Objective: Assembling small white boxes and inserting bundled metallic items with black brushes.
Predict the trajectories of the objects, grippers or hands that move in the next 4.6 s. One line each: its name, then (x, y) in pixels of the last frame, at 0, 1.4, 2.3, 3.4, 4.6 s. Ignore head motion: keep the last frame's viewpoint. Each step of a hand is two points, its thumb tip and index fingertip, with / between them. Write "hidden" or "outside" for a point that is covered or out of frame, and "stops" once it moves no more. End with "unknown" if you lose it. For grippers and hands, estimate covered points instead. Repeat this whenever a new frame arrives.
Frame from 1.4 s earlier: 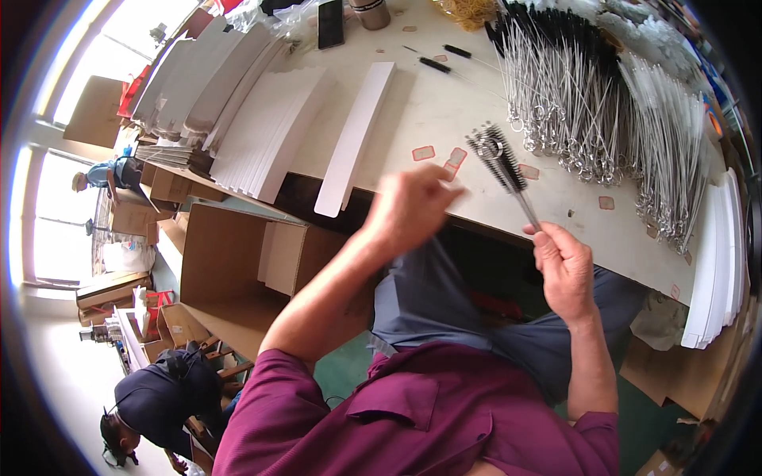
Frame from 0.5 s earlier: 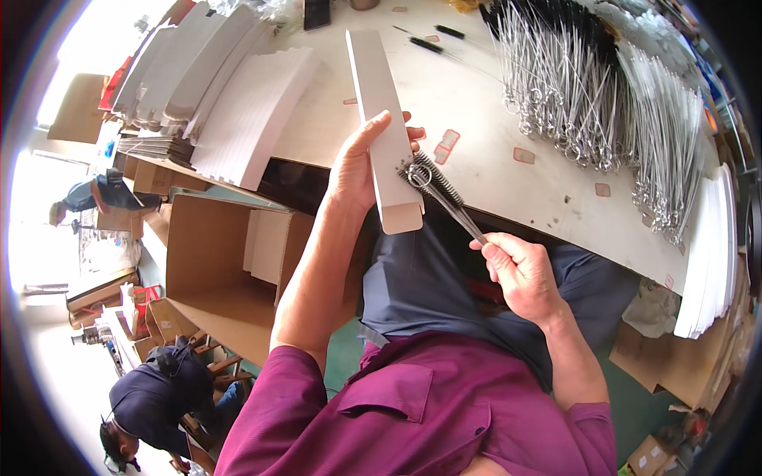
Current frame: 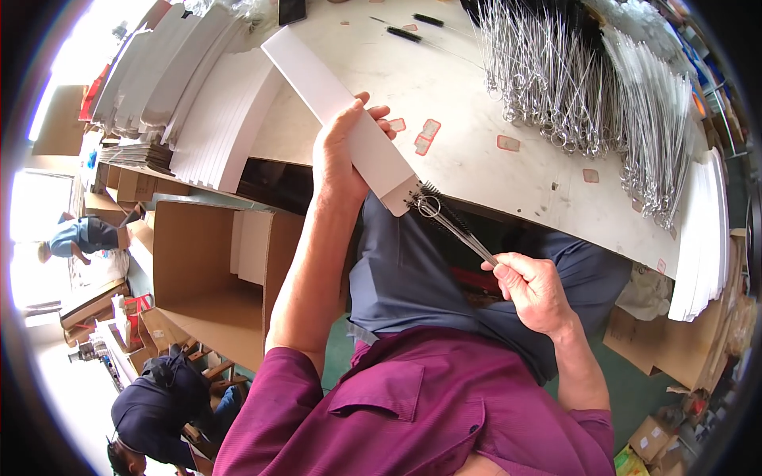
long white cardboard box: (342, 117) (388, 169) (402, 262) (426, 268) (426, 266)
bundle of wire brushes: (460, 232) hidden (504, 242) (497, 255) (488, 249)
left hand: (357, 103)/(365, 96) (402, 166)/(432, 172) (439, 265)/(443, 230) (461, 278)/(468, 240) (457, 276)/(459, 233)
right hand: (497, 267)/(486, 268) (468, 241)/(490, 199) (560, 221)/(572, 204) (509, 228)/(504, 227) (482, 261)/(496, 230)

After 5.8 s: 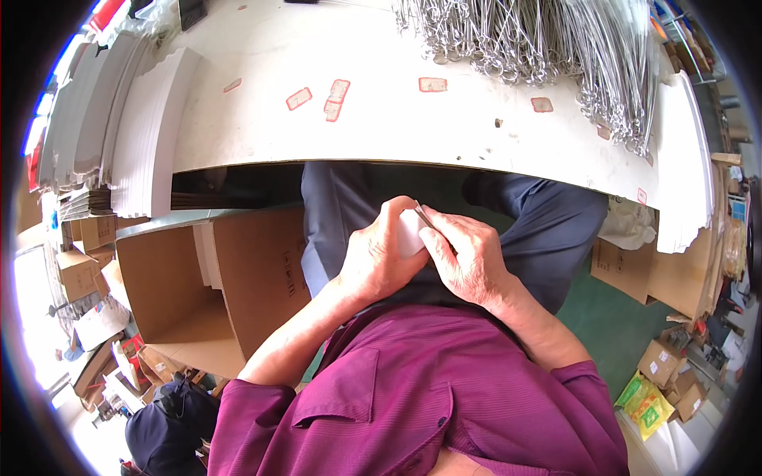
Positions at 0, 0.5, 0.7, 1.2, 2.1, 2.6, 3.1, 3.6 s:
long white cardboard box: (395, 244) (397, 240) (396, 242) (395, 249) (371, 262) (233, 173) (177, 125) (177, 125)
left hand: (429, 247)/(413, 201) (422, 242)/(404, 204) (425, 244)/(404, 208) (418, 254)/(400, 216) (414, 254)/(393, 223) (244, 189)/(234, 180) (175, 136)/(162, 119) (280, 117)/(277, 100)
right hand: (432, 226)/(428, 210) (415, 219)/(421, 218) (421, 213)/(426, 214) (426, 214)/(428, 219) (427, 216)/(422, 190) (437, 136)/(434, 124) (426, 132)/(422, 129) (659, 205)/(681, 194)

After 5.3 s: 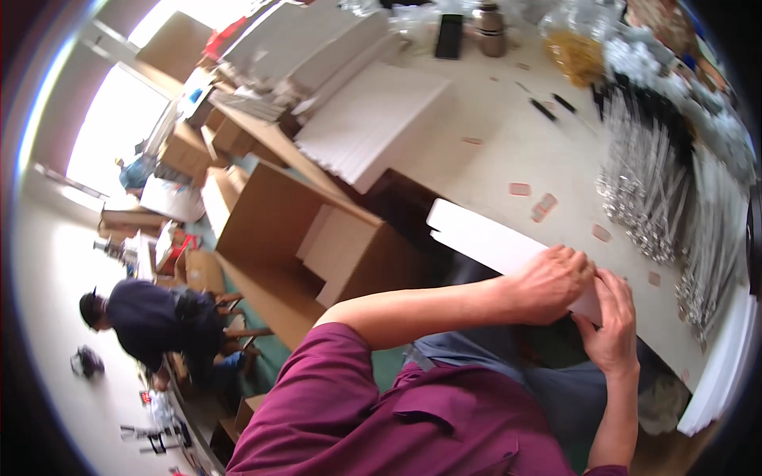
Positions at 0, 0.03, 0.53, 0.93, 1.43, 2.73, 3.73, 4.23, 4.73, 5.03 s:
flat white box blank: (514, 253) (512, 255) (496, 257) (494, 247) (499, 243) (493, 244) (498, 246) (508, 243) (519, 242) (533, 231)
left hand: (559, 297)/(581, 265) (560, 297)/(580, 265) (553, 280)/(561, 243) (548, 266)/(552, 234) (558, 264)/(560, 241) (549, 267)/(553, 246) (545, 280)/(546, 258) (537, 278)/(539, 246) (538, 275)/(540, 238) (549, 263)/(547, 227)
right hand: (577, 312)/(592, 273) (577, 311)/(593, 272) (572, 291)/(592, 250) (584, 270)/(602, 246) (584, 267)/(601, 250) (585, 273)/(608, 236) (557, 282)/(569, 240) (568, 280)/(577, 239) (575, 273)/(583, 236) (590, 264)/(595, 230)

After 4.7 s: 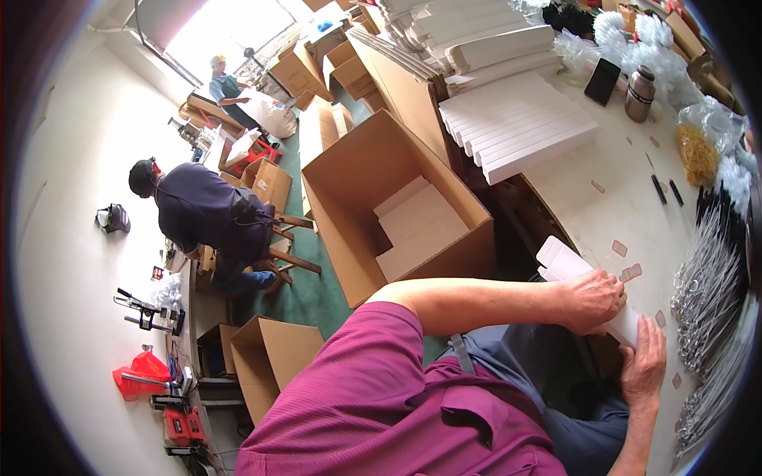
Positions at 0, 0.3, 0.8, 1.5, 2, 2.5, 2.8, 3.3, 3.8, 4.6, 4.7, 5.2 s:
flat white box blank: (595, 295) (609, 292) (619, 291) (598, 271) (603, 283) (602, 288) (597, 288) (601, 284) stops
left hand: (597, 332)/(613, 300) (609, 326)/(622, 294) (612, 318)/(625, 292) (598, 293)/(614, 270) (590, 292)/(607, 263) (553, 266)/(581, 244) (573, 287)/(594, 258) (587, 299)/(612, 276) (582, 286)/(600, 259) (580, 289)/(601, 260) stops
right hand: (624, 345)/(644, 317) (637, 344)/(654, 317) (644, 339)/(658, 315) (633, 321)/(643, 294) (619, 316)/(633, 289) (605, 341)/(650, 306) (613, 354)/(659, 316) (616, 352)/(658, 312) (620, 352)/(660, 312) (617, 352)/(658, 313) (616, 351)/(658, 312) (615, 349)/(653, 308)

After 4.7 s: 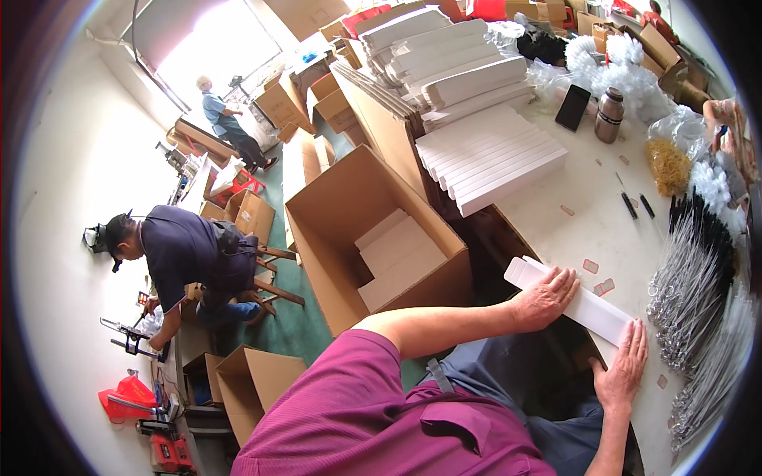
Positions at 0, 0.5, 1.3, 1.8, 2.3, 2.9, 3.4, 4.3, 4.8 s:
flat white box blank: (575, 300) (577, 300) (575, 291) hidden hidden (577, 294) (574, 297) (576, 304) (554, 336)
left hand: (555, 308)/(574, 279) (552, 307)/(573, 277) (277, 150)/(273, 127) (383, 183)/(383, 163) (499, 348)/(511, 321) (529, 370)/(539, 350) (568, 327)/(589, 298) (546, 301)/(570, 279) (521, 328)/(540, 312)

